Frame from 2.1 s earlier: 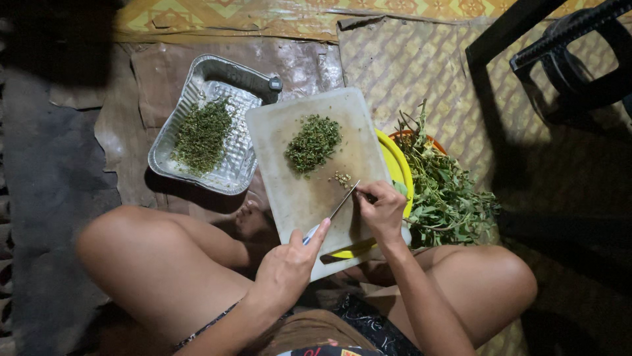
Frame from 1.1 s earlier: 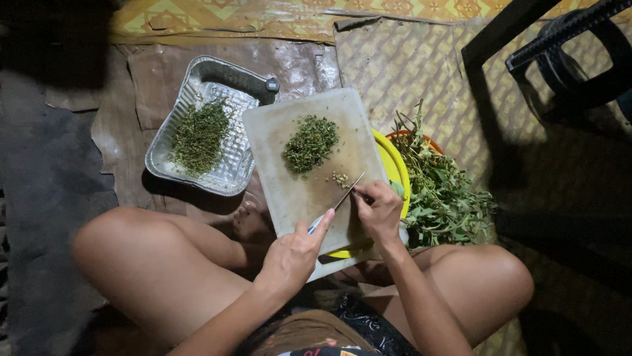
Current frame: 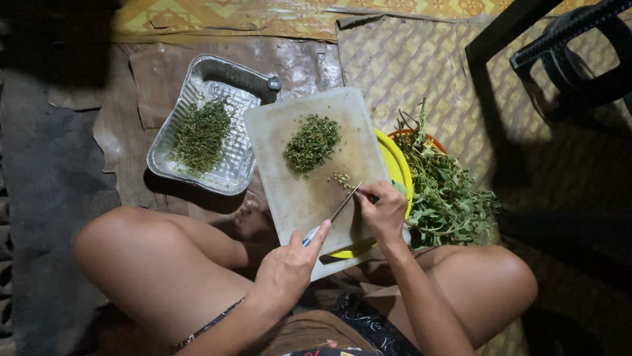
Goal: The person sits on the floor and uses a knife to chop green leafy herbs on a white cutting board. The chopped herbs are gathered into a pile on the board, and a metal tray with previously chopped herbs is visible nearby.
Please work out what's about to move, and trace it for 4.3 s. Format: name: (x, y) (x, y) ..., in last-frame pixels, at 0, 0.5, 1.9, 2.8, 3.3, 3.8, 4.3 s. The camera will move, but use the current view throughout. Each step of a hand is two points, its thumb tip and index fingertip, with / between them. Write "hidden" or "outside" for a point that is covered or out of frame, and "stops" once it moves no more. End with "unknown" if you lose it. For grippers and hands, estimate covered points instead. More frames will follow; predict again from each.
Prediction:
knife with blue and white handle: (331, 219) (338, 209) (321, 207) (322, 208) (323, 206) (328, 196) (322, 208)
left hand: (301, 257)/(324, 220) (308, 246)/(331, 212) (291, 247)/(313, 211) (291, 247)/(314, 211) (291, 246)/(314, 208) (298, 237)/(322, 201) (290, 250)/(314, 211)
right hand: (359, 192)/(361, 187) (360, 191)/(363, 186) (347, 181)/(350, 178) (347, 181)/(352, 178) (347, 181)/(352, 177) (351, 183)/(351, 178) (351, 184)/(352, 179)

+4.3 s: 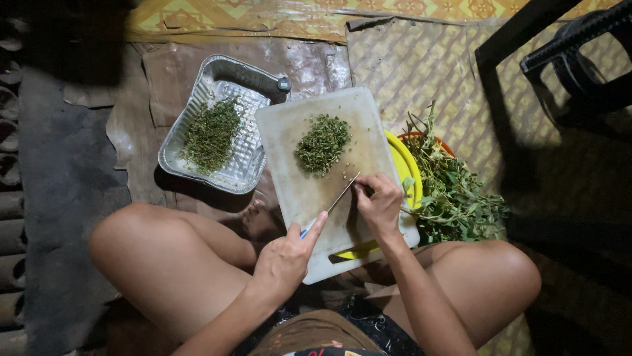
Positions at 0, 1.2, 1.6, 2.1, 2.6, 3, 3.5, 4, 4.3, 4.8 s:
left hand: (297, 250)/(321, 212) (303, 241)/(327, 205) (301, 242)/(325, 205) (301, 244)/(325, 210) (302, 244)/(326, 208) (307, 240)/(331, 205) (302, 248)/(326, 212) (304, 242)/(327, 206) (303, 247)/(327, 211) (305, 240)/(328, 204)

